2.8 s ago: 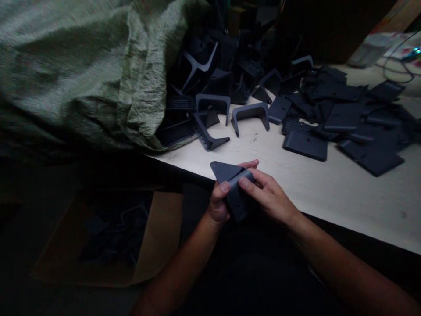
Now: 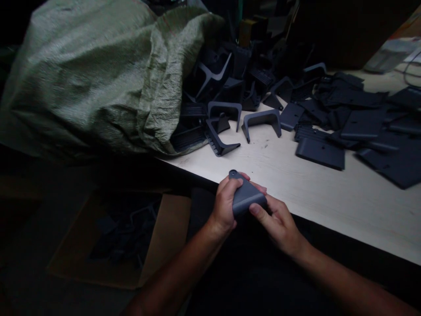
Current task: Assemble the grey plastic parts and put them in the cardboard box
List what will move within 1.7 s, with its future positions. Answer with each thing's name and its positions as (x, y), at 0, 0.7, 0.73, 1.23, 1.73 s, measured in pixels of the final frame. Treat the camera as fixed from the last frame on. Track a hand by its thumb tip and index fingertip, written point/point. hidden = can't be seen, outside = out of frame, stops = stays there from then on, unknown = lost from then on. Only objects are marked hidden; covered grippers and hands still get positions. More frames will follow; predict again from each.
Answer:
grey U-shaped plastic bracket: (242, 189) (233, 191) (233, 191) (230, 190) (230, 203)
grey plastic cover plate with keyhole: (250, 204) (243, 203) (243, 203) (249, 205) (258, 210)
left hand: (241, 179)/(246, 178) (230, 178)/(234, 178) (229, 178)/(233, 177) (227, 178)/(233, 182) (233, 185)/(235, 197)
right hand: (249, 203)/(241, 200) (233, 212)/(233, 198) (233, 212)/(233, 199) (258, 193)/(262, 211) (255, 190)/(263, 206)

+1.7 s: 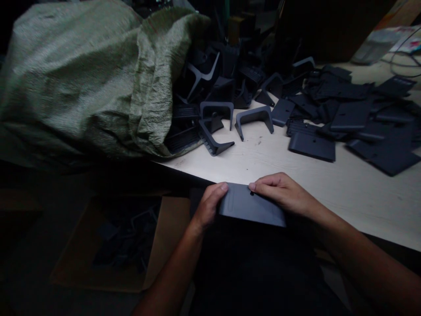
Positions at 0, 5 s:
right hand: (248, 186)/(257, 201) (214, 187)/(210, 177)

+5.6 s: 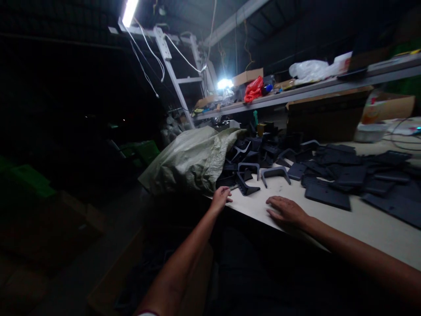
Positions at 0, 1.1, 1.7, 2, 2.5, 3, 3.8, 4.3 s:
grey plastic cover plate with keyhole: (328, 196) (328, 196) (328, 196) (328, 196) (323, 194) (303, 182) (291, 196) (253, 186)
green woven sack: (187, 160) (195, 153) (188, 151) (190, 151) (198, 147) stops
left hand: (230, 188)/(229, 188) (208, 166)/(207, 165) (207, 165)/(205, 164) (211, 170)/(209, 169) (233, 182)/(240, 175) (238, 179)/(241, 183) (227, 180)/(246, 175) (234, 173)/(253, 175)
right hand: (270, 210)/(266, 205) (294, 203)/(291, 203) (294, 203)/(291, 202) (296, 201)/(293, 199) (328, 200)/(317, 184) (301, 185)/(295, 174) (283, 195)/(286, 189) (250, 188)/(250, 176)

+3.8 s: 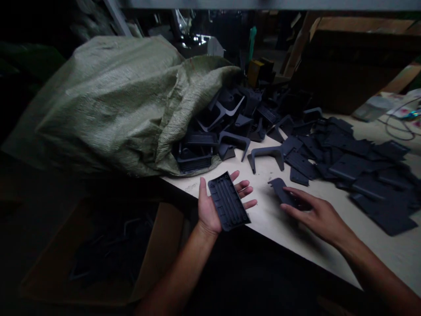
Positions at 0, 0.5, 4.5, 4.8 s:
grey U-shaped plastic bracket: (228, 201) (233, 191) (192, 219) (181, 223)
grey plastic cover plate with keyhole: (287, 197) (248, 193) (199, 223) (194, 237)
left hand: (204, 177)/(237, 173) (219, 169)/(248, 172) (187, 214)/(191, 208) unknown
right hand: (285, 205)/(284, 189) (248, 209)/(249, 182) unknown

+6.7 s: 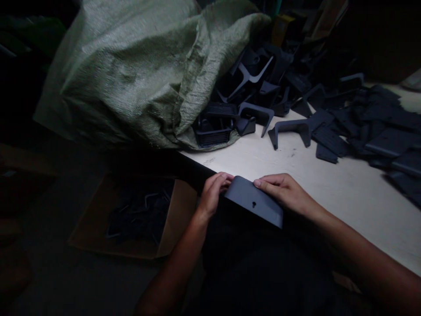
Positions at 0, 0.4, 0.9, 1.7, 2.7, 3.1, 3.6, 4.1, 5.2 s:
grey U-shaped plastic bracket: (234, 189) (225, 184) (242, 178) (237, 184) hidden hidden hidden hidden hidden
grey plastic cover plate with keyhole: (255, 202) (240, 174) (243, 200) (245, 197) hidden hidden hidden hidden hidden
grey U-shaped plastic bracket: (213, 134) (213, 134) (213, 134) (213, 134) (213, 134) (213, 134) (213, 134) (219, 127) (189, 155)
left hand: (227, 173)/(234, 180) (223, 174)/(223, 181) (233, 166)/(249, 173) (237, 173)/(243, 174) (160, 207)/(164, 209) (189, 208)/(193, 211) (217, 149)/(219, 141) (218, 136)/(222, 137) (181, 146)/(188, 140)
right hand: (253, 184)/(253, 194) (272, 167)/(270, 167) (252, 205)/(247, 202) (245, 198)/(242, 199) (255, 194)/(253, 188) (277, 172)/(276, 174) (286, 168)/(284, 174) (288, 168)/(282, 174) (392, 152)/(416, 141)

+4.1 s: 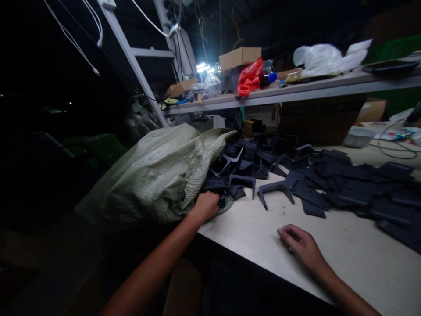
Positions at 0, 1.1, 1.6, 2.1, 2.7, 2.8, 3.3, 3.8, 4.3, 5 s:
grey U-shaped plastic bracket: (216, 197) (194, 228) hidden hidden outside outside (277, 295) (276, 287) (285, 294) (285, 304)
grey plastic cover plate with keyhole: hidden (369, 200) (374, 212) (367, 241) (334, 260) (334, 265) (299, 305) (293, 295) outside (300, 303)
left hand: (216, 205)/(219, 205) (185, 222)/(191, 214) unknown
right hand: (279, 230)/(279, 237) (357, 204)/(369, 192) (348, 218)/(378, 202) (378, 261)/(373, 227) (341, 280)/(336, 251) (339, 283)/(333, 255) outside/(294, 286) outside/(293, 277) (302, 315)/(289, 300) unknown

